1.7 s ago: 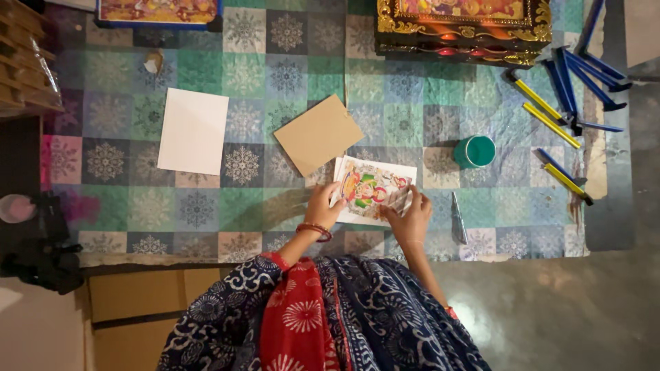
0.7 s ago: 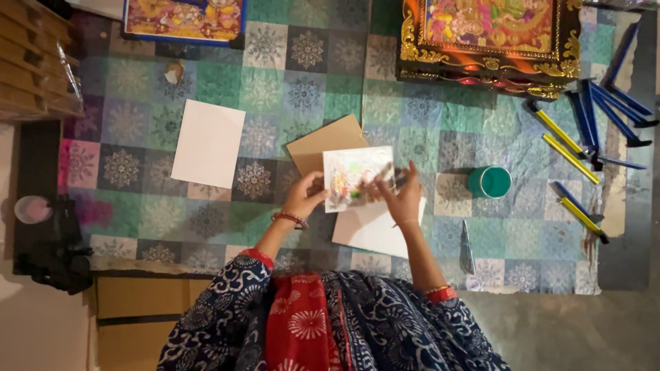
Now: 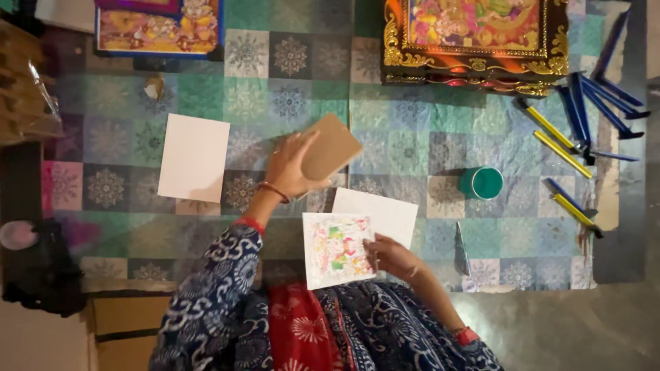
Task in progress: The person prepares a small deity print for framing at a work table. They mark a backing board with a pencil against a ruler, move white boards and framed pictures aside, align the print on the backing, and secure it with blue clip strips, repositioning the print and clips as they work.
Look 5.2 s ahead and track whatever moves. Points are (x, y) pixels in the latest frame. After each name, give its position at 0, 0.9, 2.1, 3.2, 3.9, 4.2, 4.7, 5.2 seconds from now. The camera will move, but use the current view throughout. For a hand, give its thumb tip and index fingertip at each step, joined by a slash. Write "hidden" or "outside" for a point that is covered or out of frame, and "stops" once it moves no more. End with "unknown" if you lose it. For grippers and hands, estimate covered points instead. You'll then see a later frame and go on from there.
colorful deity print: (339, 249) (330, 207) (323, 194) stops
brown backing board: (325, 150) (316, 179) hidden hidden hidden hidden hidden hidden
left hand: (327, 182)/(316, 134) (290, 198)/(286, 185) (290, 212)/(290, 192) (290, 210)/(290, 192) (290, 207)/(288, 187) (290, 208)/(289, 188) stops
right hand: (370, 239)/(363, 235) (334, 184)/(339, 179) (340, 204)/(345, 186) (336, 203)/(343, 184) (339, 202)/(343, 183) stops

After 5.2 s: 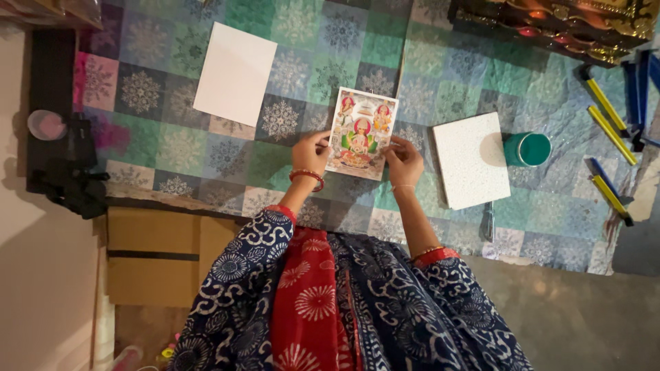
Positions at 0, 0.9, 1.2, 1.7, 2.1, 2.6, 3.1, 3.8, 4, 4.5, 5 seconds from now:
plain yellow clip strip: (612, 135) (612, 135) (612, 135) (612, 135) (612, 135) (621, 126) (655, 123) (401, 133) (398, 137) (392, 141) (394, 140)
left hand: (332, 142)/(334, 123) (343, 124)/(357, 104) (345, 126)/(354, 108) (335, 145)/(345, 117) (333, 144)/(344, 114) (337, 161)/(343, 125) (345, 160)/(361, 116) (340, 169)/(357, 115) (339, 170)/(356, 114) (337, 168)/(355, 116) (363, 165)/(367, 119)
right hand: (385, 139)/(390, 125) (385, 138)/(391, 126) (386, 139)/(392, 124) (455, 173)/(463, 159) (608, 171)/(627, 163) (627, 150)/(632, 147) (598, 170)/(607, 162) (395, 161)/(397, 149) (392, 161)/(396, 150) (386, 168)/(388, 152) (384, 164)/(392, 150)

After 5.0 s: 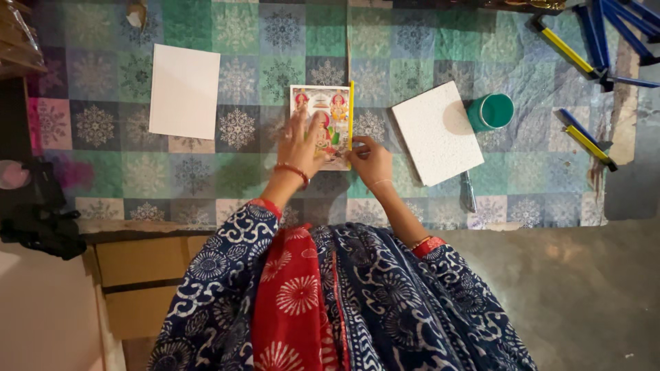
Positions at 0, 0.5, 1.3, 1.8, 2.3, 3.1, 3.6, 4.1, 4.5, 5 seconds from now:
plain yellow clip strip: (351, 124) (351, 124) (349, 130) (516, 115) stops
blue clip strip with black corner: (588, 33) (588, 33) (588, 33) (588, 33) (588, 35) (403, 107) (360, 106) (349, 80) (330, 76) (316, 75)
left hand: (327, 154)/(319, 107) (326, 174)/(334, 137) (325, 176)/(331, 141) (323, 176)/(330, 140) (346, 155)/(338, 127) (344, 156)/(341, 123) (351, 167)/(338, 124) (337, 171)/(333, 127) stops
right hand: (344, 149)/(351, 134) (346, 151)/(351, 136) (345, 157)/(350, 136) (496, 148)/(505, 140) (601, 52)/(611, 38) (413, 121)/(414, 115) (359, 125)/(364, 105) (361, 93)/(360, 83) (341, 80)/(334, 69) (333, 72)/(322, 67)

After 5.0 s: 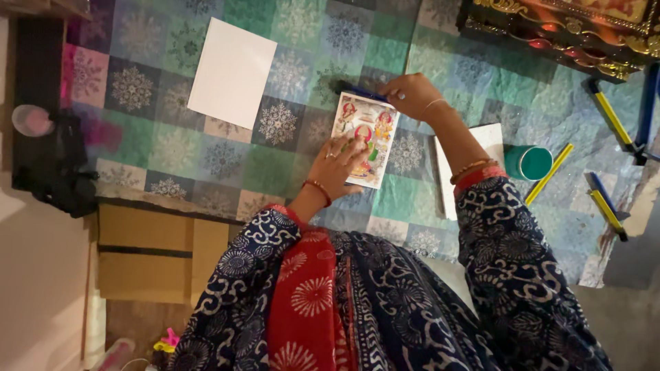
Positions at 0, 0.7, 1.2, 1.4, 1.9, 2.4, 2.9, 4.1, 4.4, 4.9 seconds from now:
colorful deity print: (364, 139) (364, 139) (364, 140) (361, 141) (362, 154) (359, 160) (365, 168) (372, 173) stops
brown backing board: hidden hidden hidden hidden (369, 149) (364, 154) (368, 161) (374, 170) hidden hidden
blue clip strip with black corner: (366, 94) (367, 93) (387, 84) (391, 90) (385, 97) (380, 92) (418, 128) (434, 158) stops
left hand: (359, 190)/(368, 149) (358, 189)/(370, 148) (358, 141)/(327, 100) (359, 140)/(333, 102) (356, 131)/(349, 118) (349, 139)/(346, 129) (348, 139)/(345, 127) (359, 156)/(355, 145) stops
right hand: (385, 96)/(375, 89) (391, 96)/(385, 92) (406, 101)/(404, 97) (390, 111)/(400, 96) (422, 128)/(418, 117) (391, 101)/(391, 86) (429, 141)/(426, 128) (405, 164)/(411, 164) stops

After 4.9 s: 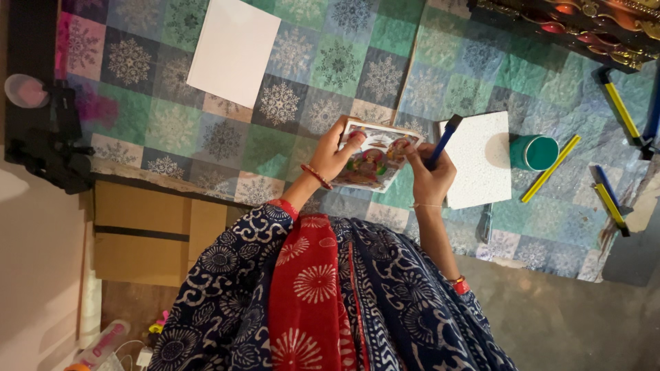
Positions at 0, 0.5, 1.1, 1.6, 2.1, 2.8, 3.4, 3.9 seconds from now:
blue clip strip with black corner: (443, 142) (442, 143) (444, 143) (391, 124) (401, 118) (393, 112) stops
left hand: (362, 136)/(359, 127) (360, 134)/(359, 131) (358, 130)/(362, 127) (371, 130)/(370, 123) (378, 120)/(374, 109) (371, 115)/(364, 82) (369, 114)/(363, 91) (372, 116)/(362, 102)
right hand: (410, 148)/(416, 150) (409, 149)/(415, 151) (411, 147)/(416, 149) (401, 136)/(403, 116) (409, 128)/(411, 112) (403, 122)/(404, 111) stops

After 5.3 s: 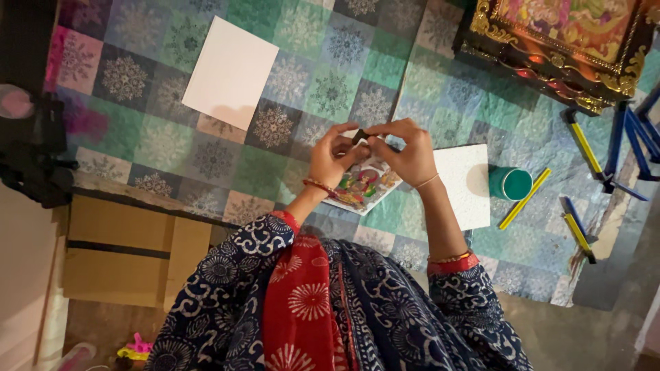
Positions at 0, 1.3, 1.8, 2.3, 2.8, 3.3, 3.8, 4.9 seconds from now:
colorful deity print: (367, 177) (347, 178) (347, 182) (347, 183) (344, 172) (341, 162) stops
blue clip strip with black corner: (379, 140) (360, 139) (361, 143) (360, 144) (354, 131) (354, 122) (352, 124) (359, 122)
left hand: (364, 150)/(356, 125) (335, 137)/(328, 120) (333, 142)/(328, 128) (333, 141)/(329, 128) (330, 125)/(325, 114) (331, 114)/(324, 105) stops
right hand: (372, 143)/(371, 130) (378, 159)/(381, 145) (374, 163)/(398, 134) (390, 150)/(388, 141) (374, 150)/(373, 149) (446, 168)/(449, 159) (612, 174)/(620, 171) (570, 244)/(579, 242)

